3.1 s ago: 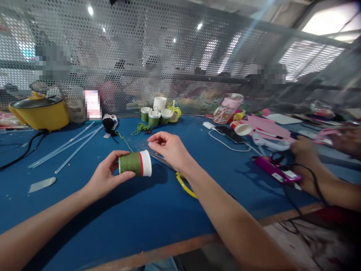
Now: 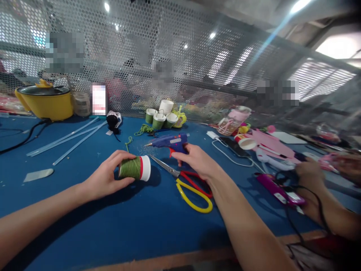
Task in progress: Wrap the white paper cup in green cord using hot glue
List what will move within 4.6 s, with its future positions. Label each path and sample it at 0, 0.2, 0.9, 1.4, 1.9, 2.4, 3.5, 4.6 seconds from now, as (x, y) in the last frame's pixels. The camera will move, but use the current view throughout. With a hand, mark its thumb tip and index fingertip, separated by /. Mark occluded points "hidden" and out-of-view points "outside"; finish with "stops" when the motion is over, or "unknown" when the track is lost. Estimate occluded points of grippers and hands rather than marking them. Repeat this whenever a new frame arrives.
blue hot glue gun: (173, 143) (172, 148) (168, 156) (166, 158) (165, 159) (164, 161) (164, 162) (168, 160)
right hand: (170, 154)/(173, 154) (164, 161)/(165, 162) (163, 168)/(170, 177) (163, 169)/(172, 180) (162, 169)/(173, 180) (163, 172)/(173, 182) (165, 173)/(174, 185) (165, 170)/(177, 184)

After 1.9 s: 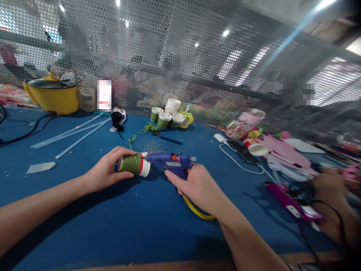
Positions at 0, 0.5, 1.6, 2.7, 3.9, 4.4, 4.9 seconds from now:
left hand: (133, 172)/(137, 155) (133, 171)/(135, 153) (133, 170)/(134, 153) (132, 175)/(139, 159) (131, 176)/(141, 163) stops
right hand: (166, 171)/(177, 183) (167, 174)/(176, 185) (168, 174)/(177, 188) (169, 172)/(180, 187) (169, 171)/(183, 188) stops

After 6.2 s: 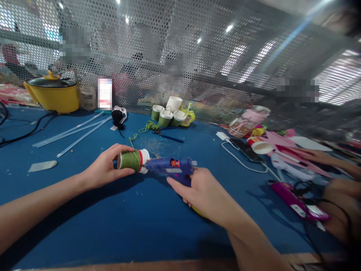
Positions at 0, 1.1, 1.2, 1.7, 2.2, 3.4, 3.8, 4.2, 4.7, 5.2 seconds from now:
white paper cup wrapped in green cord: (134, 161) (138, 168) (137, 166) (137, 164) (141, 172) (142, 180) (144, 183) stops
blue hot glue gun: (172, 166) (173, 156) (175, 152) (174, 142) (178, 147) stops
green cord: (132, 139) (132, 139) (132, 139) (132, 139) (138, 147) (155, 152) (152, 152) (149, 154) stops
left hand: (133, 169)/(134, 151) (133, 175)/(141, 162) (132, 175)/(140, 162) (132, 172)/(140, 158) (132, 178)/(147, 173) (139, 188)/(142, 167) (138, 196)/(144, 170) (138, 196)/(147, 172) (137, 194)/(147, 173) (137, 194)/(147, 175)
right hand: (170, 176)/(176, 187) (168, 167)/(176, 178) (168, 164)/(175, 171) (171, 143)/(175, 151) (141, 151)/(146, 163) (154, 147)/(155, 144) (151, 151)/(151, 148) (149, 156)/(148, 154) (147, 158)/(147, 157) (147, 160)/(146, 159)

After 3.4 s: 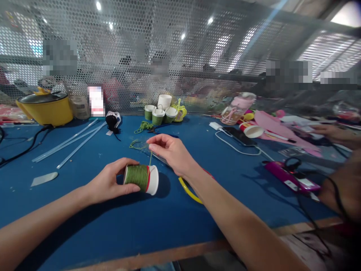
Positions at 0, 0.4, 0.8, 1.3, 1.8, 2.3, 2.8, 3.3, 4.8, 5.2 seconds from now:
white paper cup wrapped in green cord: (141, 178) (142, 181) (143, 180) (144, 180) (144, 180) (144, 178) (133, 161) (133, 165) (141, 180) (139, 174)
green cord: (148, 150) (145, 151) (142, 153) (140, 153) (140, 153) (140, 152) (136, 146) stops
left hand: (138, 186)/(139, 166) (138, 194)/(141, 169) (138, 194)/(143, 170) (137, 192)/(143, 171) (137, 192)/(144, 173) (137, 191)/(143, 170) (133, 164)/(129, 155) (136, 174)/(133, 155) (140, 189)/(144, 167) (136, 183)/(140, 164)
right hand: (148, 146)/(148, 143) (145, 150)/(145, 147) (144, 155)/(143, 153) (143, 158)/(143, 157) (143, 159)/(142, 159) (143, 157)/(142, 156) (141, 155)/(139, 148) (140, 158)/(139, 149) (149, 142)/(141, 149) (173, 151)/(174, 151)

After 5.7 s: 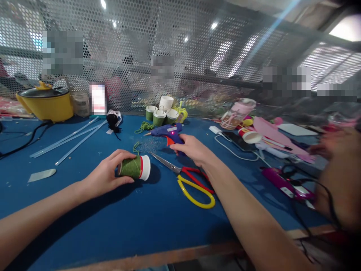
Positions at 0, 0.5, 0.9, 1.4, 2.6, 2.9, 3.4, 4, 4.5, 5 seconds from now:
blue hot glue gun: (169, 132) (170, 146) (168, 150) (167, 153) (167, 159) (167, 158) (166, 162) (167, 159) (168, 155) (168, 155)
left hand: (134, 177)/(136, 158) (132, 173)/(134, 157) (132, 171)/(133, 155) (132, 171)/(133, 155) (131, 170)/(132, 154) (132, 170)/(132, 154) (131, 169)/(132, 154) (132, 171)/(133, 155) (133, 174)/(135, 158) (133, 175)/(136, 159)
right hand: (169, 146)/(171, 144) (163, 160)/(165, 161) (160, 163)/(166, 167) (160, 166)/(170, 174) (162, 171)/(180, 186) (163, 169)/(181, 186) (162, 173)/(182, 189) (163, 170)/(180, 186) (162, 166)/(176, 180) (163, 166)/(178, 180)

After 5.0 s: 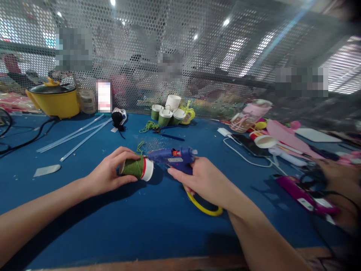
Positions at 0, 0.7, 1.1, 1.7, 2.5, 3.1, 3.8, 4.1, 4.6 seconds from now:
white paper cup wrapped in green cord: (137, 169) (137, 169) (136, 169) (134, 164) (136, 166) (137, 166) (137, 166) (139, 170) (143, 175)
blue hot glue gun: (174, 157) (175, 158) (174, 159) (172, 165) (172, 155) (171, 148) (170, 141) (166, 140) (166, 140)
green cord: (140, 145) (140, 145) (140, 145) (140, 145) (140, 145) (140, 145) (140, 145) (140, 145) (138, 155)
left hand: (136, 176)/(140, 159) (135, 176)/(140, 161) (135, 176)/(139, 159) (134, 171)/(135, 155) (136, 175)/(138, 158) (136, 175)/(138, 158) (135, 174)/(140, 159) (136, 179)/(144, 164) (137, 182)/(147, 172)
right hand: (168, 168)/(184, 184) (168, 169)/(188, 188) (168, 170)/(188, 189) (167, 177)/(188, 195) (165, 167)/(177, 179) (163, 163)/(168, 170) (170, 142)/(175, 149) (154, 143)/(154, 153) (139, 159)/(140, 161)

